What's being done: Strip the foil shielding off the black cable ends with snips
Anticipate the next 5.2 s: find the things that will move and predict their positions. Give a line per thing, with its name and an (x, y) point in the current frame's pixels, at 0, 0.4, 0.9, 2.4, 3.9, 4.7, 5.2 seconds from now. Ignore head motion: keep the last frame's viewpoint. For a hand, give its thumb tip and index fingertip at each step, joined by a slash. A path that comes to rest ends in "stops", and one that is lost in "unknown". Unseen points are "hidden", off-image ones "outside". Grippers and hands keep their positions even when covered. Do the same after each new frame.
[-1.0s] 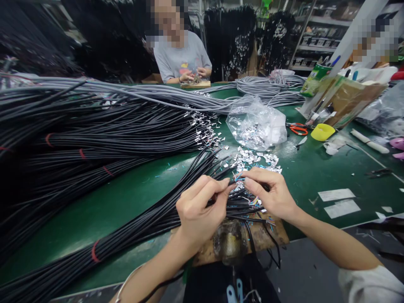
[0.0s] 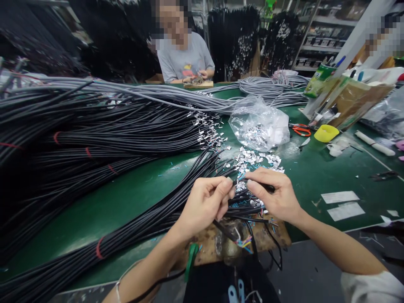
black thread snips: (265, 186) (269, 176) hidden (262, 175) (271, 183) (263, 167) (277, 169)
black cable: (227, 187) (230, 196) (234, 191) (228, 203) (231, 185) (231, 191) (231, 195)
left hand: (237, 179)/(233, 201) (242, 188)/(242, 196) (241, 183)/(234, 205) (230, 192)/(243, 197) (240, 186)/(239, 200) (242, 186)/(238, 192) (241, 184)/(238, 199)
right hand: (248, 183)/(240, 179) (245, 182)/(250, 184) unknown

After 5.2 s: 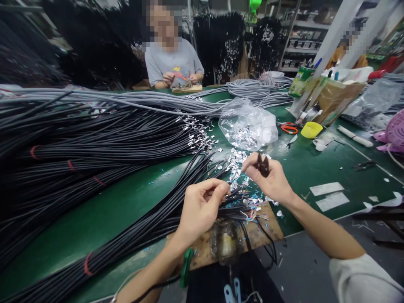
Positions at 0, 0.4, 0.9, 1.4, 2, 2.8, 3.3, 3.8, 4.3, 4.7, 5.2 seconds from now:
black thread snips: (263, 166) (257, 171) (281, 147) (257, 180) (260, 170) (265, 190) (258, 204) (259, 180) (259, 180) (254, 183) (263, 168)
left hand: (229, 183)/(228, 198) (230, 185)/(229, 189) (231, 181)/(225, 203) (230, 180)/(228, 198) (230, 182)/(227, 191) (231, 184)/(228, 194) (232, 184)/(229, 194) (230, 184)/(226, 192) (232, 186)/(227, 196) (233, 186)/(228, 195) (227, 185)/(224, 185)
right hand: (246, 164)/(249, 169) (235, 182)/(240, 179) (254, 155)/(256, 157) (238, 181)/(237, 181) (243, 167)/(242, 172) (243, 181)/(240, 180) (242, 186)/(237, 186) (241, 178)/(237, 180) (242, 179)/(238, 184) (238, 183)/(234, 184) (249, 163)/(239, 160)

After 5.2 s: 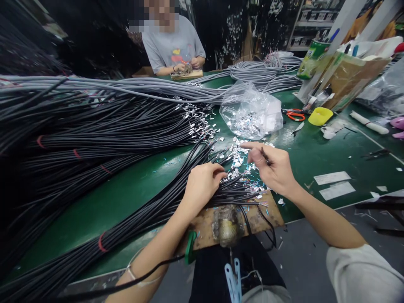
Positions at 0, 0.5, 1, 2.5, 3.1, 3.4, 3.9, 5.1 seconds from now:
black thread snips: (265, 157) (241, 173) (239, 175) (244, 166) (243, 164) (239, 190) (244, 164) (240, 179)
black cable: hidden hidden (208, 162) (205, 179) (209, 176) (211, 176) (209, 171) (206, 173)
left hand: (228, 174)/(226, 174) (214, 166)/(215, 165) (213, 161)/(213, 160) (215, 170)/(216, 184) (220, 171)/(220, 181) (225, 169)/(218, 185) (220, 173)/(220, 172) (216, 170)/(216, 172)
right hand: (251, 152)/(240, 149) (243, 173)/(232, 174) (242, 173)/(234, 178) (224, 165)/(219, 164) (226, 166)/(222, 171) (238, 170)/(227, 165) (223, 165)/(222, 166) (227, 170)/(222, 172)

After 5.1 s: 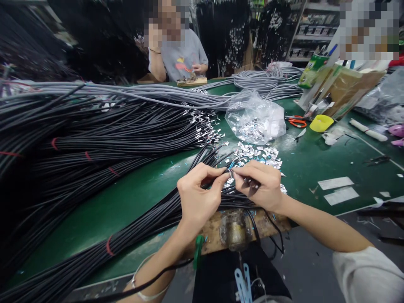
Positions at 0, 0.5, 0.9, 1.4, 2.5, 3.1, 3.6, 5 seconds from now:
black thread snips: (250, 183) (249, 181) (250, 173) (251, 173) (252, 174) (249, 161) (256, 158) (254, 163)
left hand: (226, 174)/(226, 176) (224, 172)/(227, 171) (221, 174)/(226, 168) (221, 174)/(226, 169) (222, 169)/(224, 188) (231, 177)/(230, 182) (231, 175)/(229, 180) (232, 174)/(231, 183)
right hand: (237, 174)/(232, 175) (234, 176)/(232, 179) (235, 171)/(224, 164) (234, 172)/(223, 168) (235, 170)/(227, 168) (234, 170)/(236, 174) (237, 161)/(239, 163) (233, 173)/(236, 174)

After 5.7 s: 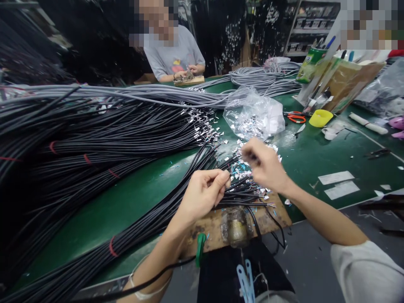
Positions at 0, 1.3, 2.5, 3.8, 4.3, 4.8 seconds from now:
black thread snips: (252, 157) (253, 160) (252, 171) (252, 173) (253, 171) (258, 167)
black cable: (223, 175) (221, 172) (213, 175) (214, 174) (212, 172) (218, 179)
left hand: (235, 171)/(227, 191) (229, 170)/(226, 187) (221, 176)/(227, 172) (219, 175)/(219, 174) (222, 169)/(218, 191) (227, 176)/(228, 183)
right hand: (252, 154)/(250, 157) (238, 159)/(235, 161) (235, 170)/(223, 167) (234, 169)/(223, 166) (235, 169)/(228, 165) (233, 172)/(239, 168)

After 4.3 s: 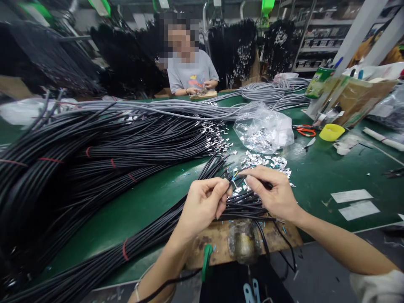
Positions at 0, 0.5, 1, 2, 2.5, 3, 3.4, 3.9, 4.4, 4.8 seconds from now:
black thread snips: (263, 183) (267, 180) (256, 170) (274, 161) (265, 176) (262, 176) (291, 152) (264, 181) (262, 184) (263, 184)
black cable: (223, 183) (228, 190) (229, 189) (230, 187) (229, 188) (232, 191) (232, 188) (220, 185) stops
left hand: (233, 180)/(228, 201) (237, 187)/(238, 194) (236, 185)/(236, 191) (236, 181)/(223, 201) (237, 188)/(237, 190) (238, 189)/(239, 195) (239, 182)/(222, 204) (230, 185)/(230, 186) (230, 188)/(231, 188) (229, 185)/(230, 190)
right hand: (245, 181)/(238, 177) (243, 184)/(249, 180) (239, 186)/(246, 184) (258, 162)/(258, 164) (246, 177)/(245, 178) (245, 187)/(249, 190) (266, 159)/(266, 163) (248, 180)/(240, 172) (245, 182)/(236, 178) (246, 182)/(237, 178)

